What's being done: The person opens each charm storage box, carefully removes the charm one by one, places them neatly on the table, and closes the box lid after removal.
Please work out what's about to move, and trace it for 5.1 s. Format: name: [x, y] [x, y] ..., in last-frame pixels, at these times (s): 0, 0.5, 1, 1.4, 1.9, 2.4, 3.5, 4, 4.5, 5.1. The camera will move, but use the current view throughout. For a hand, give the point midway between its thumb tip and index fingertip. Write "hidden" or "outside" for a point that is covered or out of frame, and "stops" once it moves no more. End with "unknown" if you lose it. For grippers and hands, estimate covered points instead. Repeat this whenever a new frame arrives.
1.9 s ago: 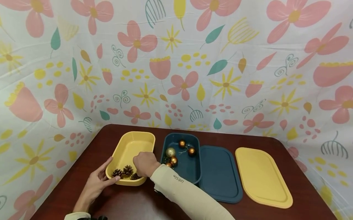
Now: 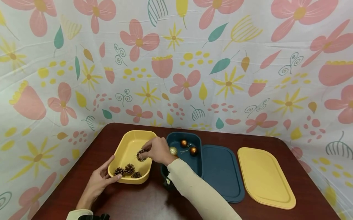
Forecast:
white-tipped pine cone: [142, 155] [147, 149] [161, 142] [174, 138] [190, 134] [205, 135] [209, 146] stops
right hand: [145, 153] [151, 146] [165, 140] [179, 137] [195, 132] [211, 132] [215, 144] [216, 147] [216, 146] [216, 141]

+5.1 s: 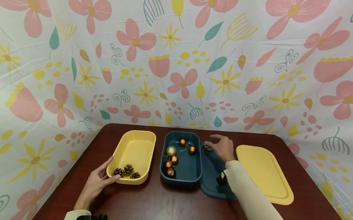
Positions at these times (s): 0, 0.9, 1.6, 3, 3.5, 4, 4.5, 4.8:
right hand: [214, 139] [197, 131] [173, 134] [140, 167] [139, 174] stops

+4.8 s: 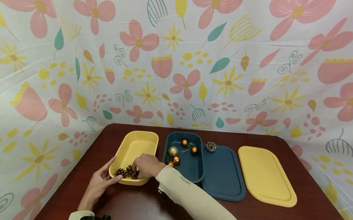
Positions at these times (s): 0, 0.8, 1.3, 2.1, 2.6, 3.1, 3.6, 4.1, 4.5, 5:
brown pine cone: [136, 174] [139, 165] [144, 155] [169, 143] [190, 142] [205, 142] [218, 141] [225, 144] [227, 146] [229, 148]
right hand: [142, 175] [144, 166] [150, 155] [177, 143] [198, 142] [213, 142] [226, 141] [232, 144] [234, 146] [236, 148]

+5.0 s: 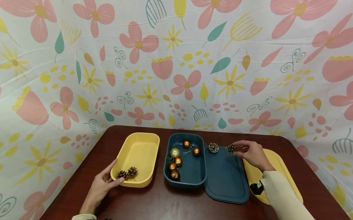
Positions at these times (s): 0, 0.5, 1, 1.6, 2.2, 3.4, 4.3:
brown pine cone: [231, 149] [230, 151] [228, 152] [227, 151] [225, 150] stops
right hand: [239, 149] [236, 150] [234, 153] [233, 151] [234, 151] [232, 146] [219, 152]

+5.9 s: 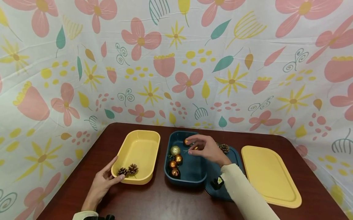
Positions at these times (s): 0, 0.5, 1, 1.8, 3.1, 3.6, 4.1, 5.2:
right hand: [193, 146] [186, 145] [178, 148] [165, 153] [151, 160] [145, 166] [139, 168] [136, 172]

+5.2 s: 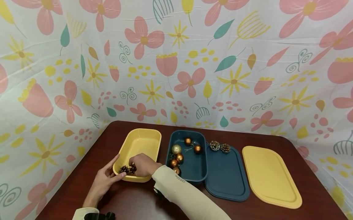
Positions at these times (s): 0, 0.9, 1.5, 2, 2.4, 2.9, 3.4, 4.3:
brown pine cone: [133, 168] [134, 168] [135, 164] [138, 159] [143, 157] [151, 157] [162, 154] [184, 149]
right hand: [138, 171] [140, 169] [141, 165] [142, 161] [145, 160] [153, 158] [164, 156] [187, 152]

